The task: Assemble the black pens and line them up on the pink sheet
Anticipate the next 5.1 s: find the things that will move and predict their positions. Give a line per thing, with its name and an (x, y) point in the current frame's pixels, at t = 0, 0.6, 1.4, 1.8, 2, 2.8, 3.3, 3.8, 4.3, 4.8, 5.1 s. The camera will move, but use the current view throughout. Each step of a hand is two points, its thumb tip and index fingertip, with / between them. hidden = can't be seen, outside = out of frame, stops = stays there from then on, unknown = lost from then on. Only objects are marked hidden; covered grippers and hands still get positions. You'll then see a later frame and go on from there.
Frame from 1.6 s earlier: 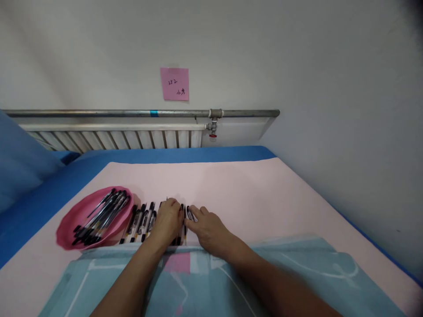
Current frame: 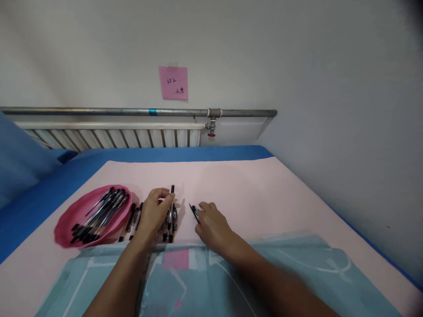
clear pen barrel with black grip: (171, 203) (165, 205) (168, 221) (170, 223) (176, 224) (195, 218) (189, 211) (193, 214) (197, 217) stops
thin black ink refill: (194, 212) (193, 216) (200, 201) (206, 200) (220, 192) (219, 196) (198, 201) (202, 205) (207, 208) hidden hidden
small silver pen tip cone: (207, 227) (207, 227) (207, 227) (207, 227) (207, 227) (207, 227) (208, 221) (209, 214) (210, 207) (206, 210) (205, 211)
left hand: (172, 193)/(171, 199) (166, 193)/(165, 196) (174, 204)/(172, 209) (177, 207)/(175, 211) (185, 210)/(181, 214) (199, 217)/(196, 221) (190, 210)/(189, 216) (196, 213)/(191, 218) (199, 216)/(196, 222) stops
right hand: (200, 223)/(198, 222) (201, 223)/(200, 224) (206, 210)/(204, 210) (207, 210)/(205, 204) (213, 198)/(215, 199) (211, 202)/(212, 202) (210, 224)/(208, 227) (215, 216)/(208, 213) (212, 204)/(209, 203) (209, 209)/(207, 207) (208, 211)/(206, 208)

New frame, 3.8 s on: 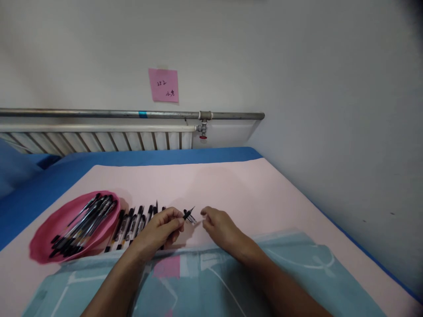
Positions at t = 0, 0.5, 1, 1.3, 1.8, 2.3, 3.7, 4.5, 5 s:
clear pen barrel with black grip: (184, 218) (188, 221) (188, 223) (189, 223) (186, 226) (185, 228) (189, 223) stops
left hand: (186, 218)/(182, 222) (190, 221)/(187, 226) (190, 222)/(186, 226) (190, 223)/(185, 228) (189, 222)/(187, 225) (190, 220)/(188, 228) stops
right hand: (206, 220)/(199, 217) (202, 207)/(199, 206) (200, 213)/(198, 211) (198, 215)/(197, 212) (199, 214)/(198, 209) (196, 214)/(193, 208) (196, 212)/(193, 214) stops

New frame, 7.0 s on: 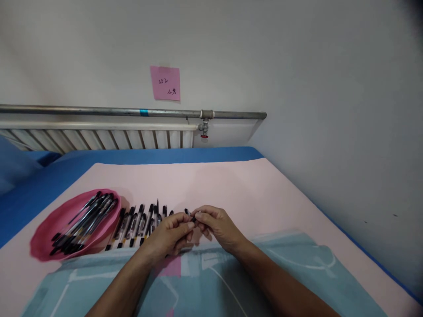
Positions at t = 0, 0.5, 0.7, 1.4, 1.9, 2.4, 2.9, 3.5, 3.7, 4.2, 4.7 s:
clear pen barrel with black grip: (192, 223) (188, 218) (185, 215) (186, 216) (187, 218) (187, 222) (187, 224) (188, 226) (187, 226) (186, 220) (186, 219)
clear pen cap with black clip: (187, 212) (190, 216) (191, 217) (207, 199) (200, 205) (194, 214) (193, 218) (194, 220) (194, 219) (192, 215) (191, 217)
left hand: (196, 221)/(192, 228) (192, 219)/(191, 225) (187, 214)/(190, 214) (190, 215)/(192, 220) (191, 218)/(193, 224) (197, 222)/(195, 224) (190, 226)/(192, 229) (190, 229)/(193, 232) (192, 228)/(194, 230) (188, 222)/(192, 224) (184, 223)/(186, 224)
right hand: (196, 213)/(192, 215) (198, 206)/(192, 212) (194, 210)/(192, 210) (207, 202)/(206, 191) (202, 203)/(202, 196) (196, 214)/(192, 208) (194, 216)/(192, 215) (194, 219)/(193, 217) (194, 218)/(193, 216) (194, 211)/(194, 212) (193, 209)/(192, 214)

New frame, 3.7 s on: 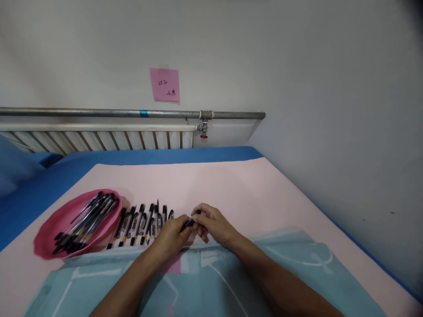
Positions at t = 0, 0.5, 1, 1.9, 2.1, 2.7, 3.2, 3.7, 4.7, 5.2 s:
clear pen barrel with black grip: (187, 225) (185, 219) (186, 218) (184, 218) (161, 203) (86, 200) hidden hidden hidden hidden
clear pen cap with black clip: (194, 217) (192, 214) (190, 216) (190, 215) (168, 196) (95, 192) hidden hidden hidden hidden
clear pen barrel with black grip: hidden hidden hidden hidden hidden (163, 221) (163, 221) (163, 221) (174, 207) (171, 210)
clear pen cap with black clip: (171, 215) (171, 215) (171, 215) (171, 215) (171, 215) (171, 215) (171, 215) (171, 215) (177, 222) (178, 222)
left hand: (191, 227)/(194, 229) (187, 221)/(192, 223) (183, 221)/(186, 223) (183, 219)/(185, 221) (160, 204)/(164, 205) (81, 204)/(85, 199) (143, 198)/(147, 195) (163, 209)/(161, 211) (175, 204)/(173, 209) (173, 213)/(170, 216)
right hand: (194, 216)/(192, 215) (193, 210)/(193, 211) (193, 208)/(191, 213) (191, 207)/(191, 212) (193, 205)/(195, 211) (193, 211)/(192, 215) (192, 214)/(192, 217) (192, 218)/(190, 221) stops

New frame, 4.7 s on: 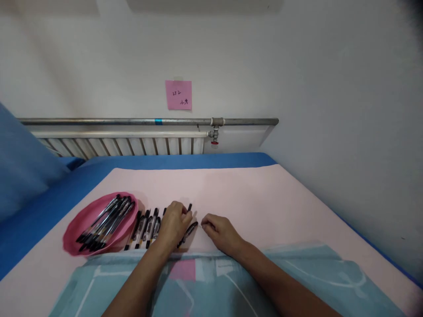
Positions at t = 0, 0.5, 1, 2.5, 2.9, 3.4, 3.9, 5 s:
clear pen barrel with black grip: (188, 212) (184, 216) (182, 211) (204, 225) (205, 226) (205, 226) (194, 213) (160, 197)
thin black ink refill: hidden hidden (189, 222) (234, 201) (232, 203) (231, 205) (202, 202) (164, 187)
left hand: (189, 210)/(187, 215) (187, 219)/(184, 221) (189, 213)/(187, 221) (211, 227)/(211, 232) (213, 230)/(210, 238) (213, 229)/(213, 235) (199, 215)/(203, 220) (162, 196)/(170, 194)
right hand: (205, 225)/(201, 228) (205, 225)/(201, 228) (204, 223)/(202, 226) (229, 204)/(230, 207) (230, 205)/(229, 207) (230, 206)/(229, 207) (218, 215)/(214, 208) (202, 209)/(200, 210)

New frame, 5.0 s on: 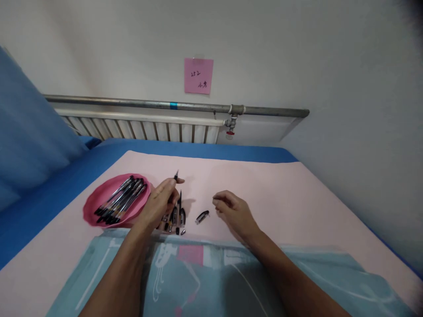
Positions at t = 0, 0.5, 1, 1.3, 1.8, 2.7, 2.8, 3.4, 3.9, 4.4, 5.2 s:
clear pen barrel with black grip: (173, 182) (212, 208) (214, 212) stops
thin black ink refill: (177, 173) (219, 203) hidden hidden hidden hidden hidden hidden hidden hidden hidden
small silver pen tip cone: hidden (227, 202) (222, 209) (221, 208) (220, 210) (221, 205) (221, 205) (223, 205) (222, 204) (222, 208) (221, 204)
left hand: (176, 182)/(184, 181) (213, 209)/(219, 212) (215, 216)/(219, 221) (213, 217)/(210, 224) (214, 218)/(212, 225) (215, 214)/(216, 221) (216, 214)/(216, 221) (217, 214)/(218, 222) (216, 213)/(215, 222) (217, 215)/(219, 221) (216, 213)/(214, 222)
right hand: (215, 200)/(213, 200) (229, 203)/(227, 199) (226, 208)/(220, 205) (224, 207)/(222, 205) (221, 211)/(220, 209) (220, 206)/(219, 208) (220, 206)/(220, 208) (220, 207)/(216, 205) (221, 205)/(216, 205) (221, 204)/(220, 207) (221, 208)/(214, 205)

